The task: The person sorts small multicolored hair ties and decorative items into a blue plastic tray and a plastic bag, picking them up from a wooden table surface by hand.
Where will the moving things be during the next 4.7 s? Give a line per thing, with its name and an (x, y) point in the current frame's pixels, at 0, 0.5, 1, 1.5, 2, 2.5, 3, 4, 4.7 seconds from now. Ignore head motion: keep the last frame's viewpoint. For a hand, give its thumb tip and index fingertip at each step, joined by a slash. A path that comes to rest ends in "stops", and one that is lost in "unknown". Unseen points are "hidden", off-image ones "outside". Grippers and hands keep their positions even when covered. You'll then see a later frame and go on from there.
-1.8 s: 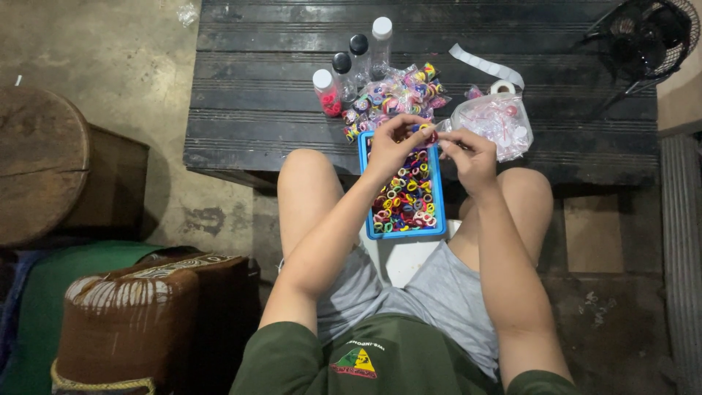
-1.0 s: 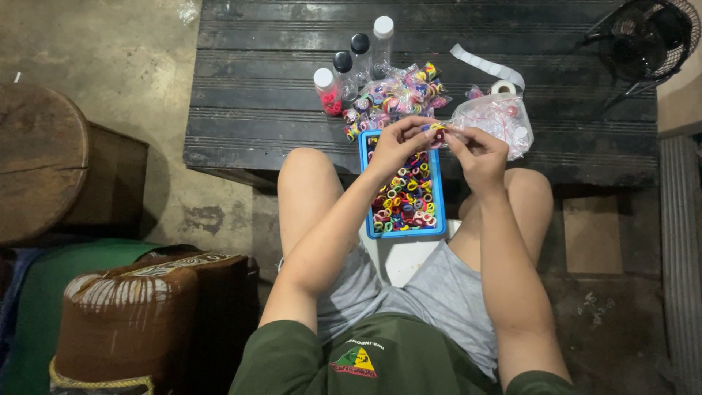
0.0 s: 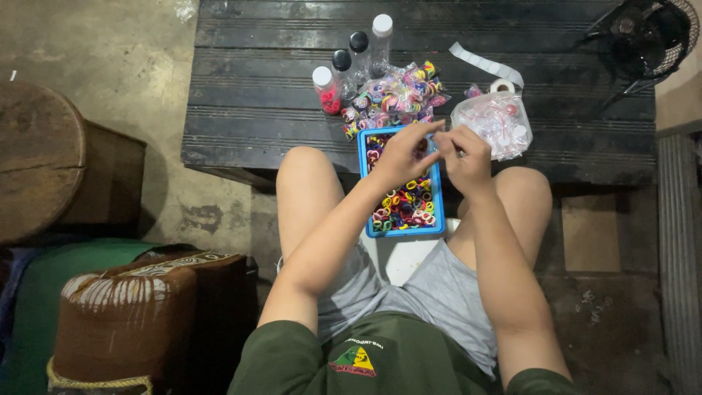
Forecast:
small clear plastic bag of hair ties: (430, 143) (424, 141) (410, 120) (413, 123) (418, 140) (439, 134) (428, 128) (414, 203) (400, 251)
left hand: (442, 152)/(442, 123) (439, 149)/(437, 124) (418, 126)/(415, 112) (420, 131)/(414, 110) (425, 142)/(422, 126) (450, 140)/(446, 127) (444, 134)/(439, 118) (430, 211)/(426, 193) (414, 253)/(416, 234)
right hand: (438, 132)/(436, 143) (433, 132)/(430, 136) (425, 146)/(434, 132) (397, 174)/(405, 170) (406, 173)/(413, 168) (423, 182)/(428, 182) (429, 160)/(430, 156) (421, 198)/(429, 198) (408, 252)/(409, 252)

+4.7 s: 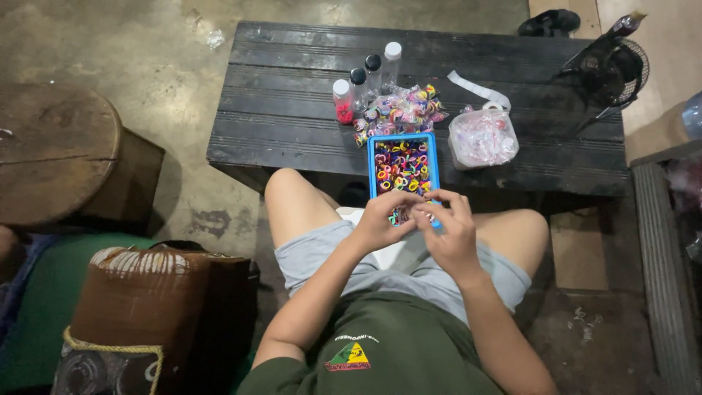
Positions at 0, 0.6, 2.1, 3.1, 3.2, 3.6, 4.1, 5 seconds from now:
small clear plastic bag of hair ties: (409, 213) (389, 199) (390, 199) (399, 214) (399, 214) (394, 213) (392, 211) (396, 204)
left hand: (420, 220)/(423, 201) (398, 200)/(395, 188) (397, 202)/(394, 192) (405, 214)/(405, 203) (407, 218)/(407, 203) (402, 213)/(402, 199) (399, 214)/(402, 200) (405, 211)/(399, 196)
right hand: (417, 210)/(418, 210) (409, 211)/(412, 202) (403, 206)/(407, 204) (402, 205)/(409, 206) (402, 206)/(407, 208) (398, 208)/(401, 209) (394, 210)/(397, 211) (402, 218)/(404, 215)

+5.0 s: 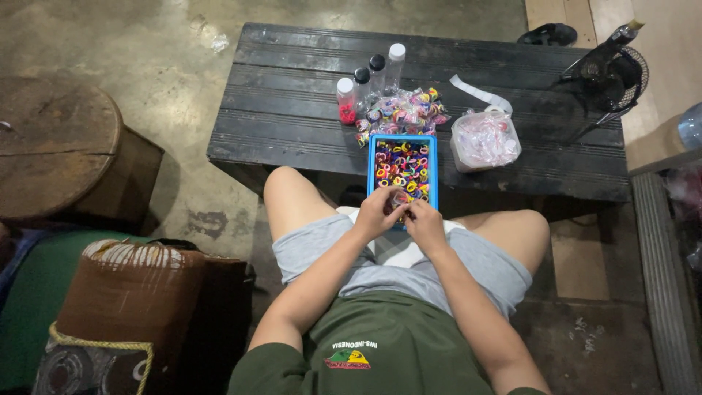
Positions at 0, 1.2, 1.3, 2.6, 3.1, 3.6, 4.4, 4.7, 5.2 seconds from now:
right hand: (404, 215)/(406, 212) (420, 199)/(418, 196) (421, 198)/(420, 195) (406, 203)/(406, 201) (399, 203)/(402, 206) (401, 204)/(405, 206) (413, 200)/(415, 203) (407, 207)/(409, 207) (402, 213)/(403, 208)

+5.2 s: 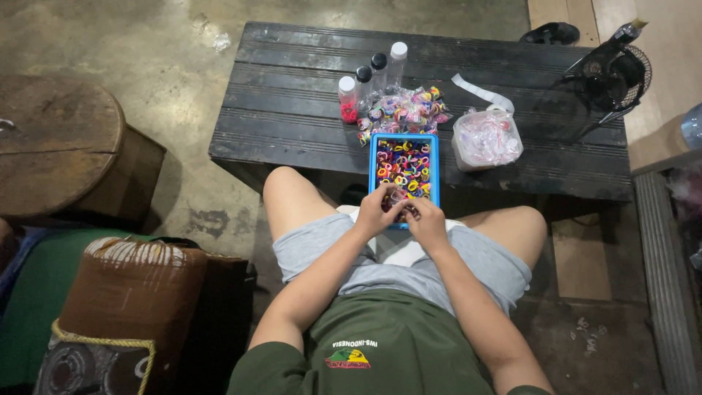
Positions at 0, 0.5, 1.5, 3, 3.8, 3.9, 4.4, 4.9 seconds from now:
left hand: (405, 203)/(399, 189) (408, 204)/(402, 194) (409, 208)/(406, 195) stops
right hand: (404, 212)/(404, 207) (409, 205)/(410, 203) (407, 202)/(412, 197) (405, 198)/(408, 200) (401, 210)/(403, 207) (400, 211)/(402, 208) (399, 210)/(404, 209) (401, 204)/(406, 200)

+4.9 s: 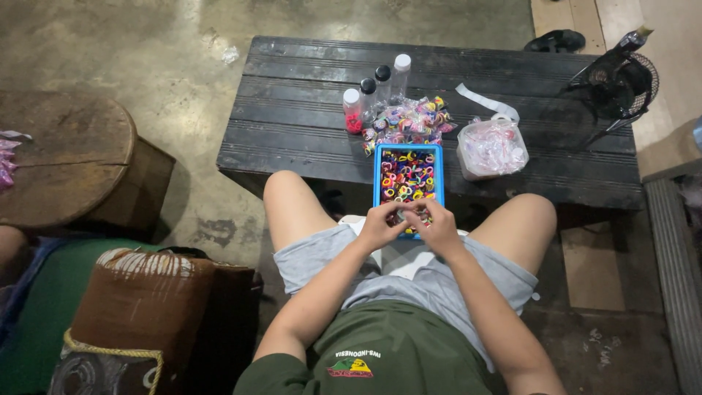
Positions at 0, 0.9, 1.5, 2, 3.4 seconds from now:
right hand: (405, 214)/(410, 210) (411, 220)/(408, 213) (417, 201)/(425, 196) (407, 208)/(412, 208) (407, 206)/(412, 206)

